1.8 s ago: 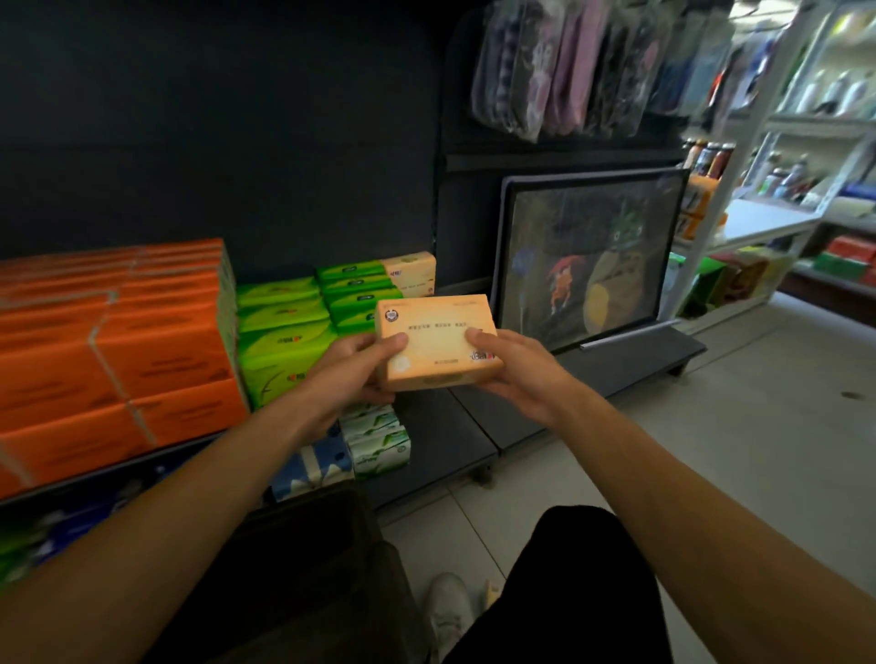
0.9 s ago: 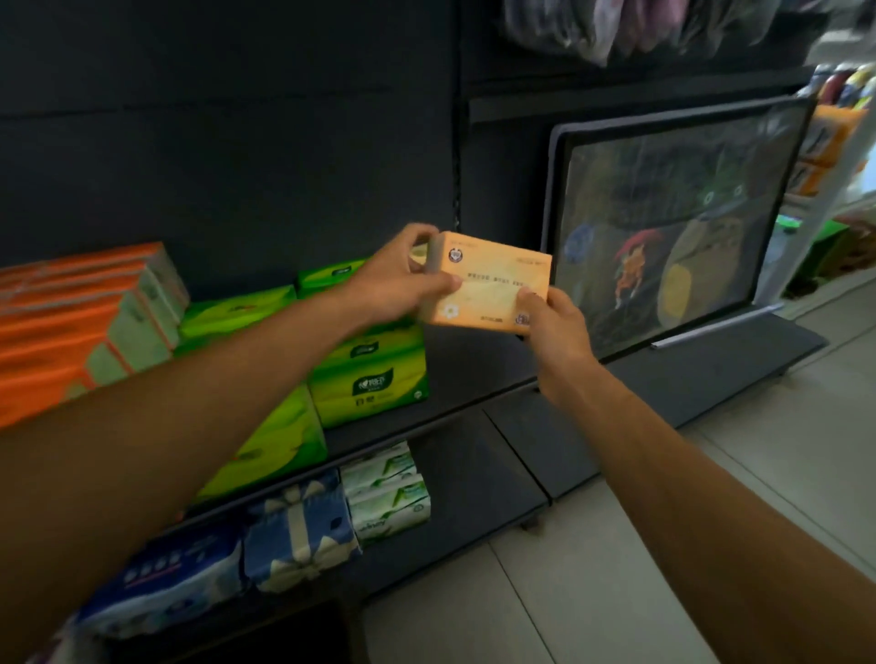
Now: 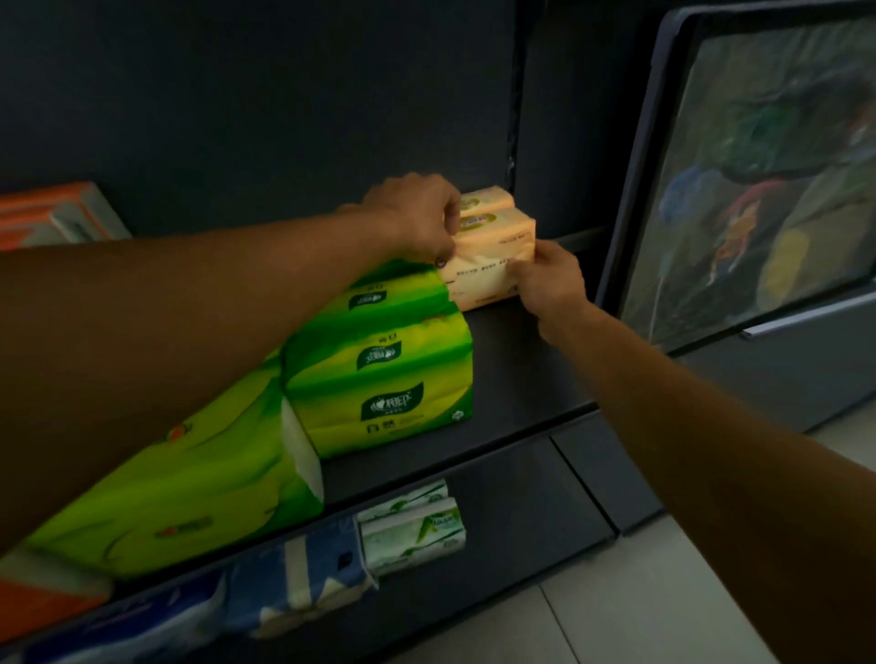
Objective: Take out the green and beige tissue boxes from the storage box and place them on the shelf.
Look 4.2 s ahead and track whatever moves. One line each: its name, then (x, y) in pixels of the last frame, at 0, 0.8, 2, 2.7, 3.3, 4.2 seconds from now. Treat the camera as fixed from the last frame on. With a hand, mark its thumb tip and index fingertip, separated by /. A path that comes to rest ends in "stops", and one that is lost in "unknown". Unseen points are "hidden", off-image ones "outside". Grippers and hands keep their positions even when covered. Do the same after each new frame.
beige tissue pack: (486, 257) (483, 283) stops
left hand: (449, 261)/(450, 235) (500, 247)/(511, 249) outside outside outside/(632, 657) unknown
right hand: (510, 261)/(511, 242) (540, 286)/(533, 285) outside outside outside unknown

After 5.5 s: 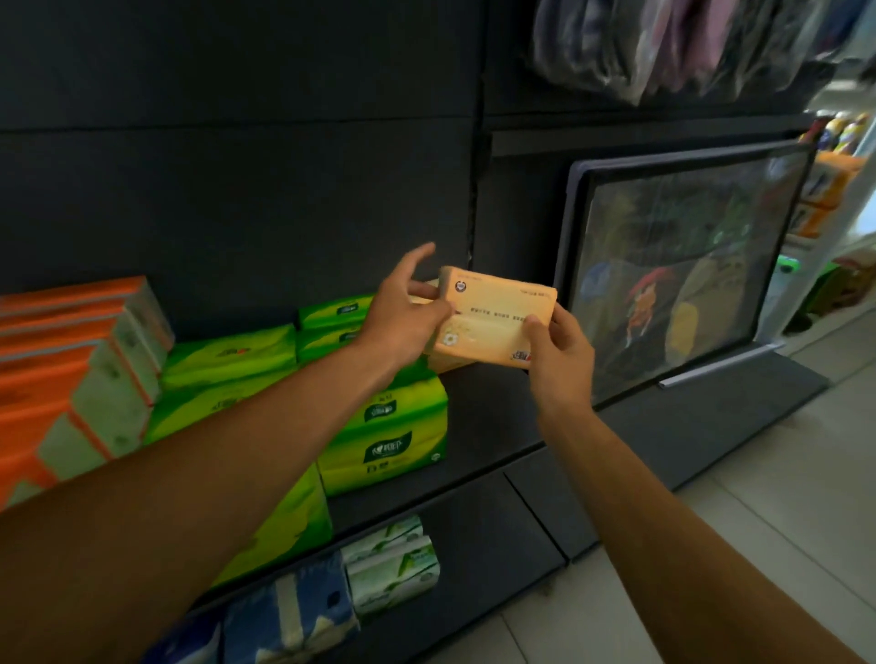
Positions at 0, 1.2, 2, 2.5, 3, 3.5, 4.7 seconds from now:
beige tissue pack: (494, 318) (471, 352) (465, 340) stops
left hand: (451, 306)/(440, 244) (445, 352)/(448, 316) (495, 325)/(495, 334) (738, 494)/(759, 497) outside outside outside
right hand: (534, 319)/(536, 297) (484, 374)/(502, 354) (538, 366)/(520, 370) (765, 497)/(758, 504) outside outside outside

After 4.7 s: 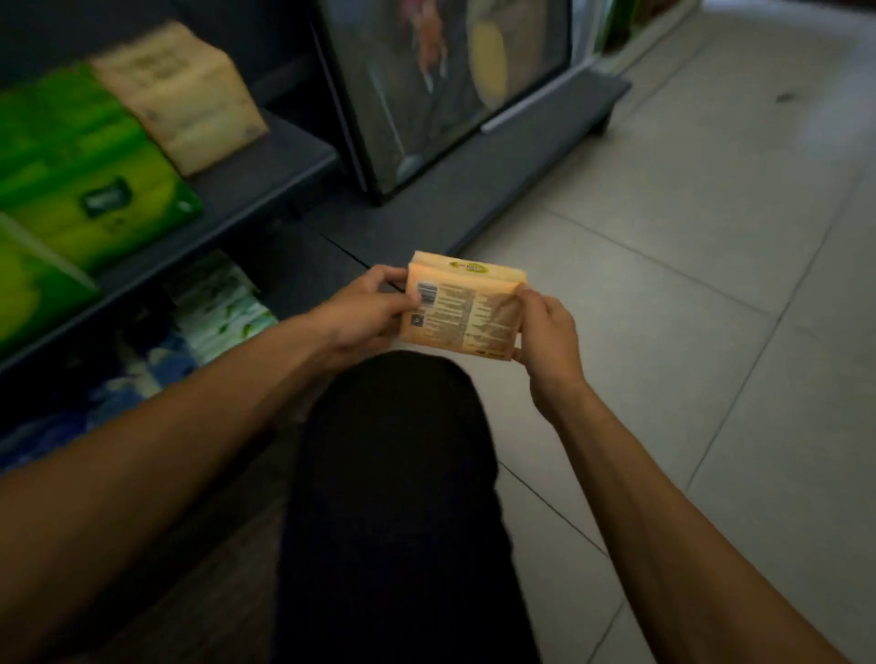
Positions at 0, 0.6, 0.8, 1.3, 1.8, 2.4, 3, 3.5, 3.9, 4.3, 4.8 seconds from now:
beige tissue pack: (464, 308) (154, 168) (106, 141) (111, 38) (183, 70) (212, 119) (169, 105) stops
left hand: (420, 293)/(420, 279) (69, 131)/(90, 146) (64, 172)/(50, 122) (70, 47)/outside (126, 59)/(109, 30) (178, 119)/(153, 93) (152, 95)/(156, 82) (117, 64)/(131, 62) (128, 60)/(134, 40) (141, 51)/(136, 40) (116, 39)/(125, 45)
right hand: (519, 287)/(505, 299) (289, 50)/(301, 122) (232, 113)/(253, 119) (222, 52)/(217, 49) (248, 67)/(251, 55) (240, 141)/(261, 120) (204, 91)/(194, 100) (94, 15)/(89, 26) (140, 41)/(153, 32) (147, 55)/(182, 43) (148, 56)/(186, 46)

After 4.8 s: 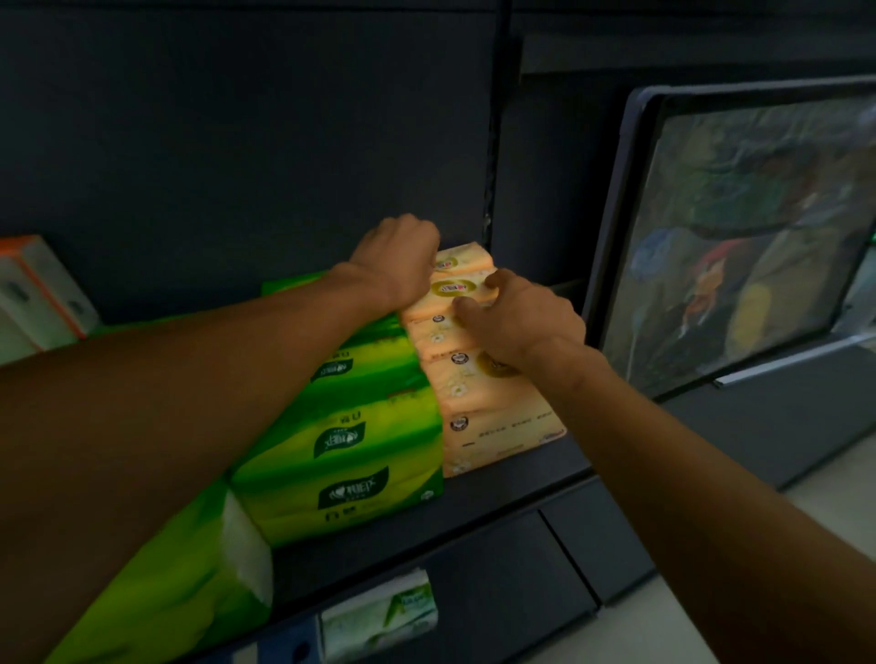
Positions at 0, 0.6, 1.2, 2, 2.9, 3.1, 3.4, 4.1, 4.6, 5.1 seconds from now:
left hand: (424, 256)/(426, 259) (436, 273)/(442, 277) (419, 299)/(432, 286) (336, 308)/(338, 277) (310, 284)/(316, 282) (307, 290)/(312, 292) (306, 306)/(312, 312) (306, 338)/(324, 312) (152, 384)/(212, 384) outside/(13, 532)
right hand: (457, 292)/(489, 278) (470, 313)/(503, 293) (490, 318)/(509, 303) (342, 345)/(355, 304) (331, 320)/(350, 301) (331, 325)/(347, 304) (338, 342)/(351, 313) (313, 363)/(326, 331) (147, 448)/(167, 385) outside/(130, 494)

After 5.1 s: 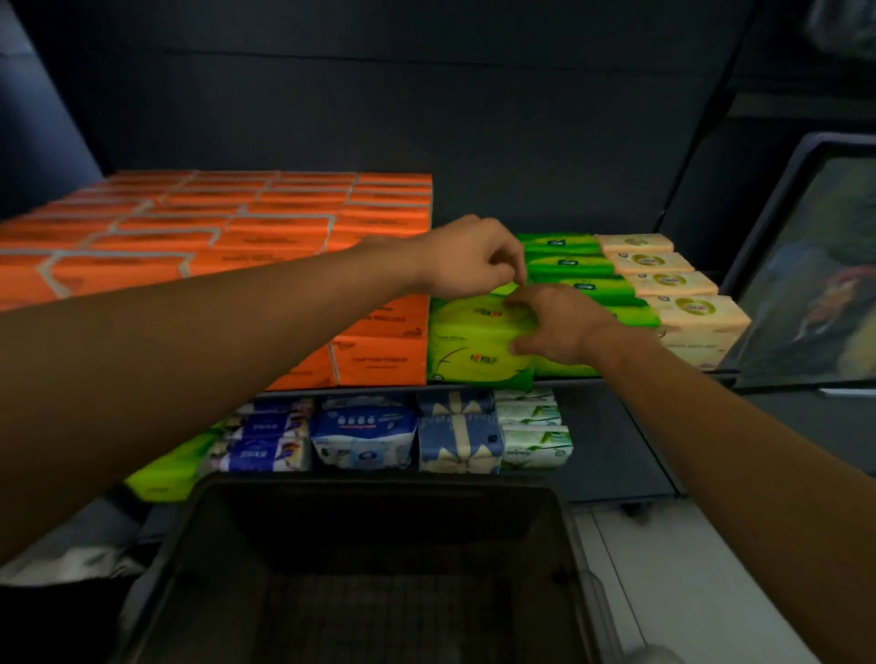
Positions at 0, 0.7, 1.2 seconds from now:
left hand: (504, 265)/(521, 275) (489, 276)/(505, 290) (397, 284)/(424, 292)
right hand: (509, 349)/(506, 293) (510, 335)/(509, 296) (423, 318)/(441, 317)

